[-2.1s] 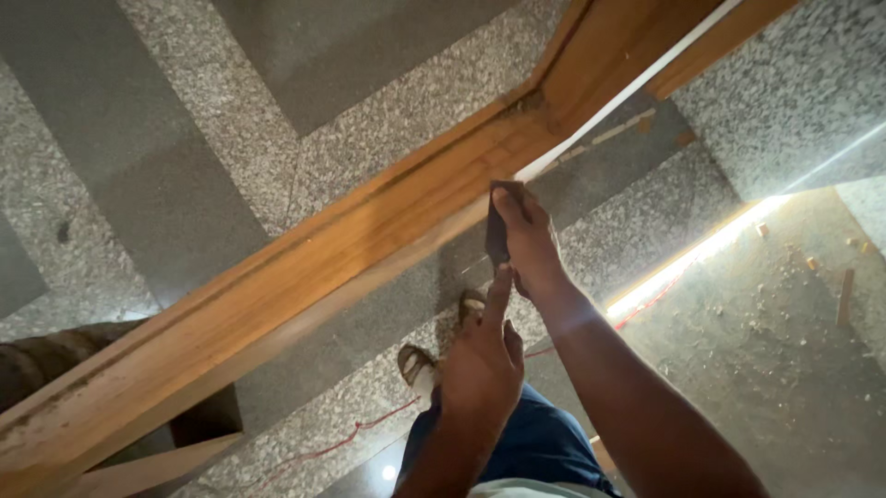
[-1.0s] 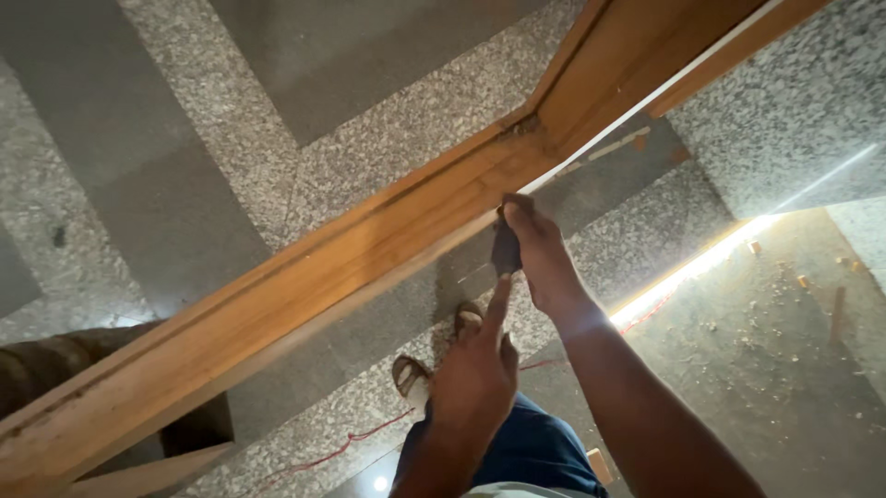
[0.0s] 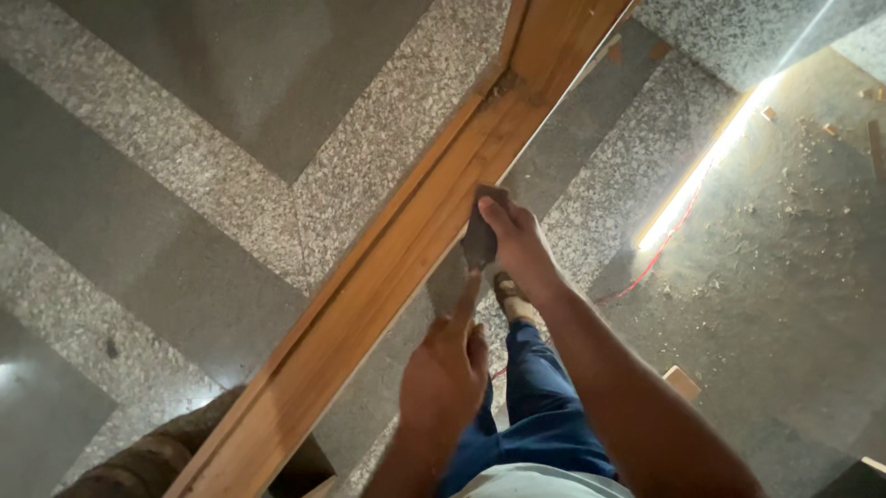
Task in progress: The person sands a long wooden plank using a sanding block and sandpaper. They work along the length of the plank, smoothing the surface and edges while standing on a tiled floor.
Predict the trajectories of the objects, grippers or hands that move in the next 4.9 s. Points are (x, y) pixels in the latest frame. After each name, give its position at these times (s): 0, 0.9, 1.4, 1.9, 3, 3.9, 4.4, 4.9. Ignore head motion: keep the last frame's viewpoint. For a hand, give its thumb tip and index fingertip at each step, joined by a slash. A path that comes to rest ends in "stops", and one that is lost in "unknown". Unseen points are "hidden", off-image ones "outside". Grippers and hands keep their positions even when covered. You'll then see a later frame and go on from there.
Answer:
wide chisel with blue handle: (478, 260) (499, 255) (511, 250) (511, 237) (476, 257) (472, 256) (477, 244) (495, 240)
left hand: (482, 329)/(473, 268) (519, 321)/(501, 262) (543, 323)/(514, 267) (541, 308)/(510, 252) (505, 328)/(472, 277) (477, 322)/(464, 264) (480, 314)/(474, 253) (507, 313)/(490, 258)
right hand: (487, 200)/(474, 205) (494, 192)/(479, 202) (496, 193)/(481, 199) (494, 176)/(483, 182) (499, 176)/(492, 195) (479, 204)/(466, 211) (483, 194)/(471, 208) (496, 189)/(483, 210)

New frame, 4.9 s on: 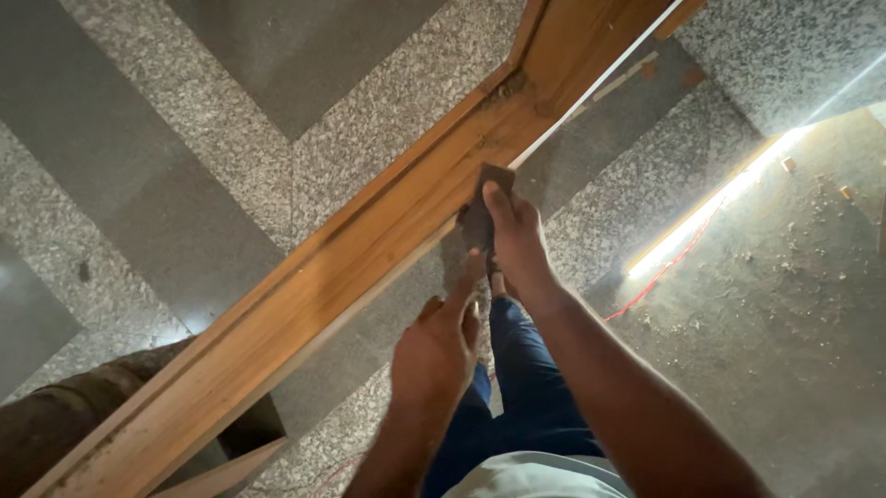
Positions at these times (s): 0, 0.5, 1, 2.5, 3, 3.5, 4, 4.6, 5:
wide chisel with blue handle: (478, 243) (487, 247) (494, 233) (463, 249) (468, 236) (483, 222) (512, 231) (510, 232) (510, 219)
left hand: (474, 322)/(468, 262) (493, 312)/(486, 253) (506, 304)/(493, 247) (448, 326)/(448, 265) (459, 298)/(461, 244) (479, 293)/(476, 236) (528, 299)/(512, 249) (529, 300)/(514, 243) (530, 282)/(514, 231)
right hand: (489, 191)/(473, 209) (492, 180)/(477, 205) (501, 175)/(490, 196) (510, 186)/(488, 201) (489, 182)/(478, 191) (501, 172)/(486, 187) (516, 168)/(498, 170) (509, 167)/(495, 188) (509, 150)/(494, 166)

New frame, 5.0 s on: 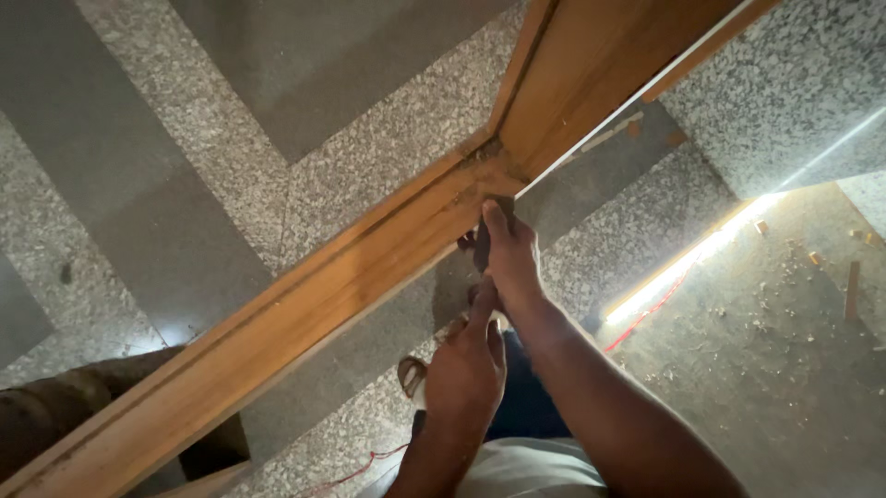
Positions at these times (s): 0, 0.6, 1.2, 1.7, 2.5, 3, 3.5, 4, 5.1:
wide chisel with blue handle: (485, 266) (495, 266) (499, 258) (452, 256) (448, 281) (455, 264) (457, 270) (481, 254) (487, 259)
left hand: (497, 327)/(486, 278) (505, 330)/(496, 275) (504, 324)/(500, 269) (463, 320)/(447, 263) (433, 344)/(441, 291) (434, 331)/(443, 279) (447, 328)/(456, 275) (474, 320)/(477, 267) (490, 317)/(490, 260)
right hand: (488, 202)/(475, 214) (502, 202)/(486, 205) (508, 200)/(498, 198) (516, 201)/(496, 215) (474, 229)/(458, 228) (483, 222)/(462, 232) (489, 217)/(472, 223) (503, 205)/(485, 220) (504, 195)/(503, 207)

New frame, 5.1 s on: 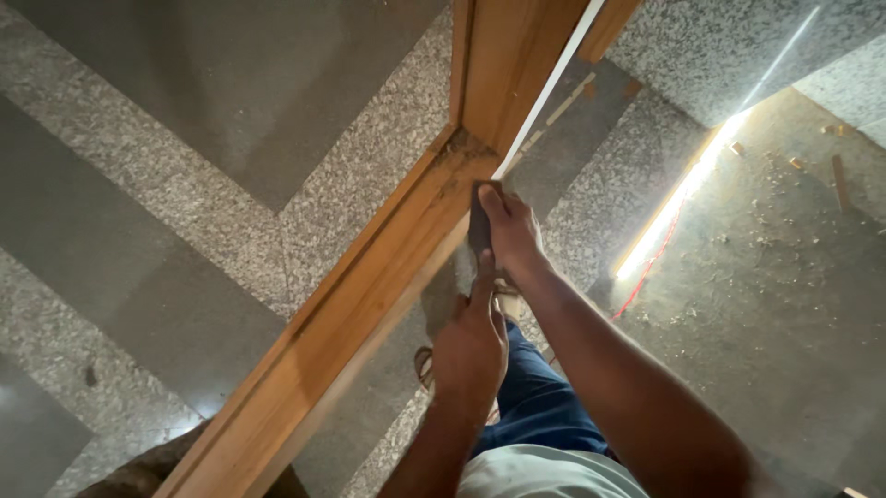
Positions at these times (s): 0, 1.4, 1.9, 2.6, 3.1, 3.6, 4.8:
wide chisel with blue handle: (482, 246) (446, 262) (449, 260) (449, 262) (467, 224) (472, 216) (230, 484)
left hand: (498, 297)/(484, 245) (458, 317)/(443, 267) (445, 315)/(448, 262) (446, 318)/(454, 262) (456, 288)/(460, 237) (471, 269)/(477, 215) outside/(245, 483)
right hand: (480, 184)/(483, 196) (491, 161)/(486, 179) (460, 219)/(447, 227) (460, 217)/(448, 226) (477, 192)/(462, 198) (488, 177)/(473, 185) (378, 389)/(354, 359)

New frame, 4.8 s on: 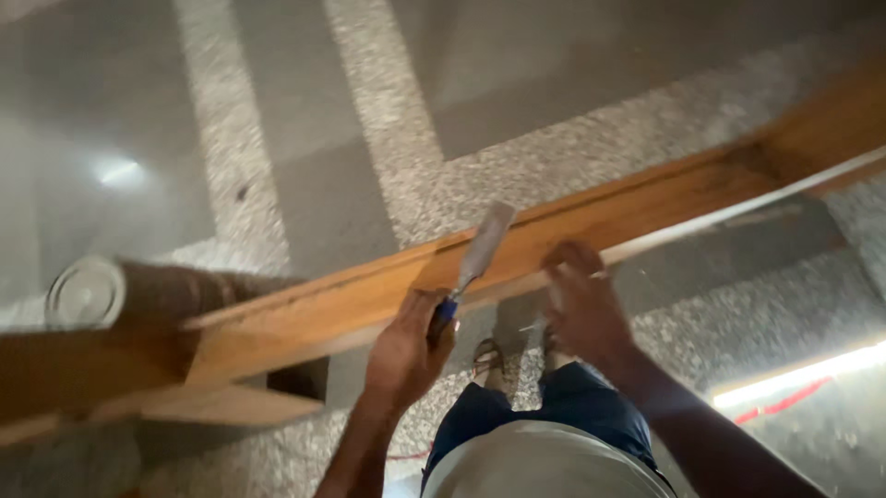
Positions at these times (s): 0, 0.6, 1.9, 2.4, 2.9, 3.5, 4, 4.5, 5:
wide chisel with blue handle: (468, 274) (281, 497) outside outside outside hidden hidden hidden hidden
small blue and red hand plane: hidden (39, 414) (39, 414) (39, 414) (74, 418) (192, 472) (206, 338) (262, 366) (291, 357)
left hand: (452, 326)/(443, 293) outside outside (51, 354)/(18, 373) (60, 362)/(66, 356) (192, 443)/(228, 415) (251, 352)/(230, 297) (267, 385)/(283, 338) (305, 372)/(306, 330)
right hand: (548, 304)/(546, 269) (357, 364)/(336, 339) (298, 391)/(278, 357) (309, 390)/(301, 350) (273, 405)/(251, 361) (366, 370)/(372, 319) (265, 409)/(257, 366) (298, 377)/(297, 379) (325, 346)/(311, 366)

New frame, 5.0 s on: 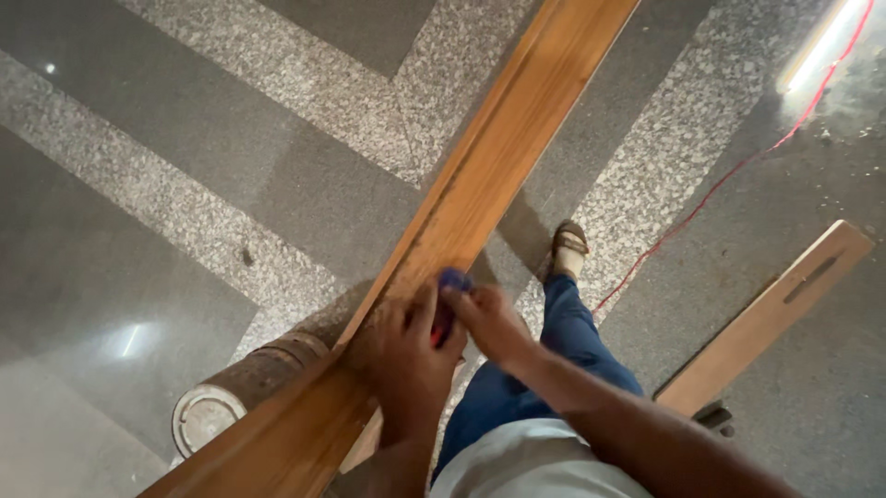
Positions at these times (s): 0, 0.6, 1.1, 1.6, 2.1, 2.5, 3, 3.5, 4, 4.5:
small blue and red hand plane: (443, 311) (449, 302) (561, 116) (485, 239) (493, 222) (535, 168) (624, 23) (587, 76) (622, 18) (588, 69)
left hand: (461, 320)/(430, 281) (472, 308)/(440, 259) (587, 124)/(560, 68) (515, 244)/(483, 190) (523, 228)/(492, 169) (572, 157)/(544, 98) outside (637, 55)/outside outside (631, 64)/(604, 9)
right hand: (452, 290)/(452, 319) (458, 282)/(461, 305) (576, 91)/(554, 121) (501, 235)/(488, 223) (503, 227)/(487, 217) (546, 154)/(541, 172) outside/(609, 13) (620, 40)/(596, 65) outside/(619, 9) (630, 20)/(605, 50)

